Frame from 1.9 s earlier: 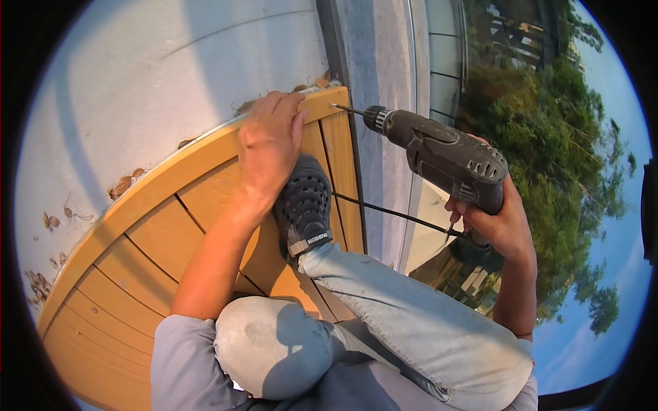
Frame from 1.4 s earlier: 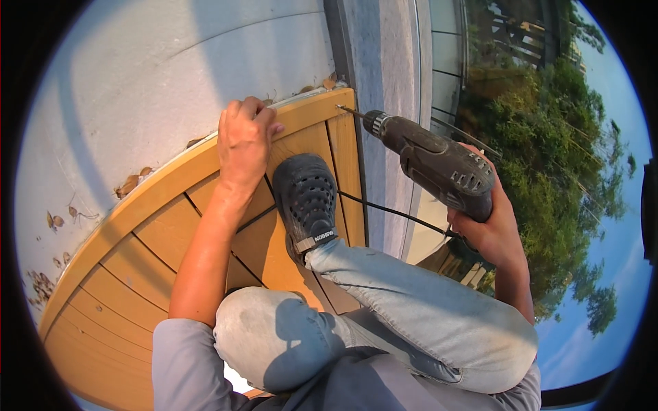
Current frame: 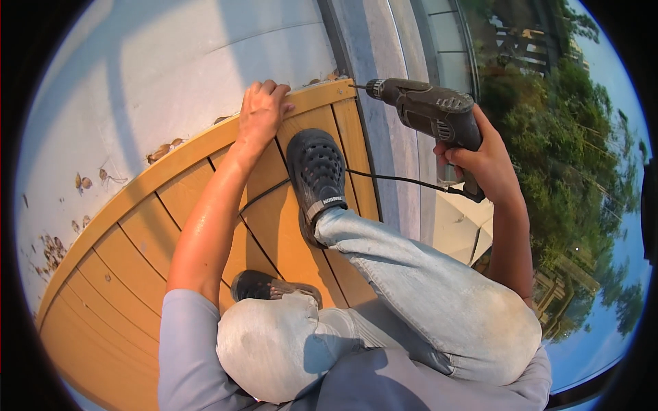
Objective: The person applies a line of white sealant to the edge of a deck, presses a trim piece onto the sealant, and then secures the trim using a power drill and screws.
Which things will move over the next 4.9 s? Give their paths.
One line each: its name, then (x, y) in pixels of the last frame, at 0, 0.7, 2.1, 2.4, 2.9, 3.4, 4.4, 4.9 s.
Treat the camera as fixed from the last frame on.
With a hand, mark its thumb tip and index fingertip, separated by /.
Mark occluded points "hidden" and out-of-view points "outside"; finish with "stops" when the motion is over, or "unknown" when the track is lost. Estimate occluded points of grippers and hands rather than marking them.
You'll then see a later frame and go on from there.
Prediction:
black corded power drill: (436, 113) (451, 157) (431, 124) (421, 116) (428, 120) (423, 111) (446, 148) (430, 157)
left hand: (289, 103)/(288, 88) (332, 114)/(341, 92) (256, 123)/(251, 110) (256, 123)/(251, 109) (256, 134)/(257, 112) (259, 132)/(259, 112) (252, 118)/(251, 102) (227, 156)/(225, 128)
right hand: (453, 154)/(447, 107) (453, 198)/(460, 159) (448, 160)/(443, 120) (443, 150)/(434, 97) (443, 153)/(440, 104) (438, 150)/(437, 102) (444, 190)/(453, 152) (433, 198)/(441, 161)

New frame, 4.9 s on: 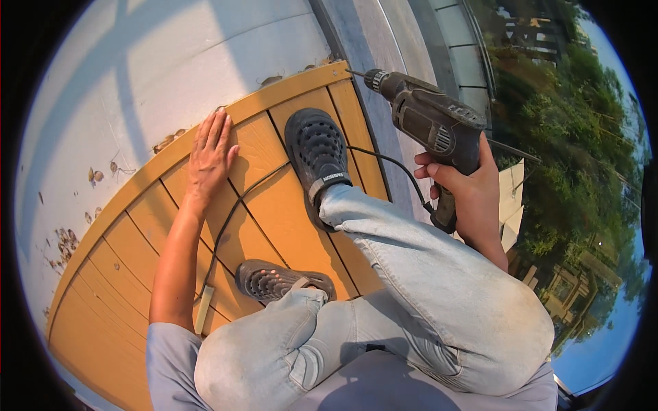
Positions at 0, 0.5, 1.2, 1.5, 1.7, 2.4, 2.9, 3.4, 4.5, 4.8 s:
black corded power drill: (434, 123) (412, 107) (230, 133) (184, 177) (186, 181) (167, 113) (166, 125) (182, 166) (154, 213) (154, 213)
long tan deck trim piece: (53, 313) (53, 313) (53, 313) (53, 313) (53, 313) (53, 313) (53, 313) (53, 313) (48, 281) (47, 276)
left hand: (238, 142)/(235, 114) (193, 176)/(165, 165) (154, 184)/(131, 183) (157, 183)/(132, 182) (179, 215)/(162, 210) (255, 375)/(260, 375) (216, 389)/(214, 387) (145, 336)/(143, 335) (80, 249)/(77, 245) (82, 250)/(78, 245)
right hand: (440, 166)/(448, 129) (419, 154)/(425, 110) (280, 173)/(258, 116) (240, 203)/(209, 154) (237, 197)/(208, 149) (215, 110)/(198, 86) (210, 118)/(199, 104) (210, 161)/(209, 163) (99, 240)/(88, 229) (101, 240)/(89, 228)

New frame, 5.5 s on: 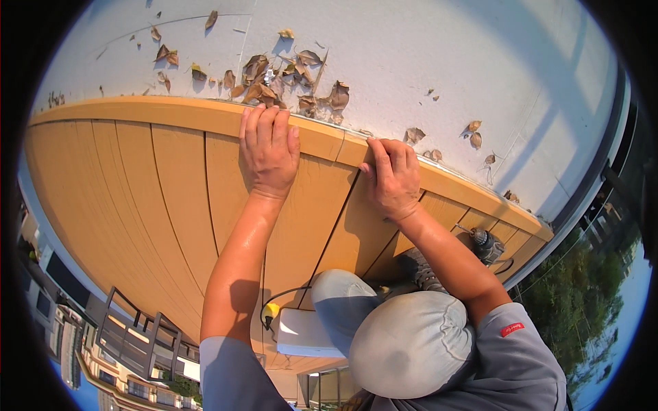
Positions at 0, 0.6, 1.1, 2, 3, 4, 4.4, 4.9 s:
long tan deck trim piece: (177, 112) (104, 120) (103, 116) (139, 104) (214, 91) (221, 87) (214, 97) (184, 112)
left hand: (299, 128)/(292, 111) (185, 85)/(177, 79) (181, 93)/(179, 90) (196, 91)/(191, 83) (315, 121)/(308, 117) (319, 118)/(311, 120) (321, 116)/(312, 118) (325, 116)/(314, 118)
right hand: (371, 165)/(377, 140) (380, 159)/(386, 137) (386, 164)/(393, 141) (372, 166)/(380, 140) (368, 175)/(369, 150) (370, 189)/(364, 172) (400, 172)/(400, 152) (352, 186)/(355, 180)

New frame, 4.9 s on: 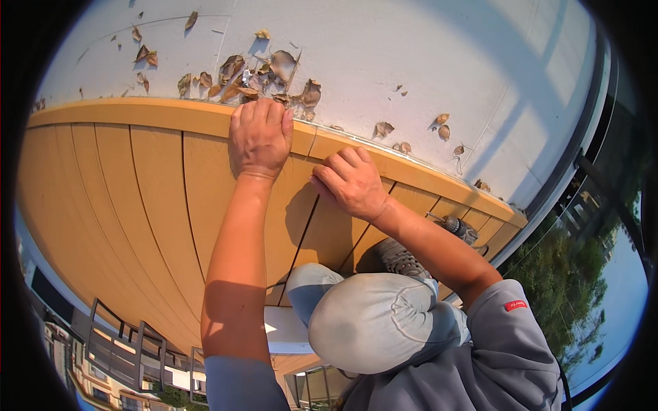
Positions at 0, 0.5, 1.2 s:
long tan deck trim piece: (156, 113) (113, 114) (76, 111)
left hand: (288, 113)/(278, 115) (297, 113)/(288, 109) (268, 113)/(239, 95)
right hand: (317, 179)/(320, 173) (302, 136)/(300, 119) (310, 125)/(305, 92)

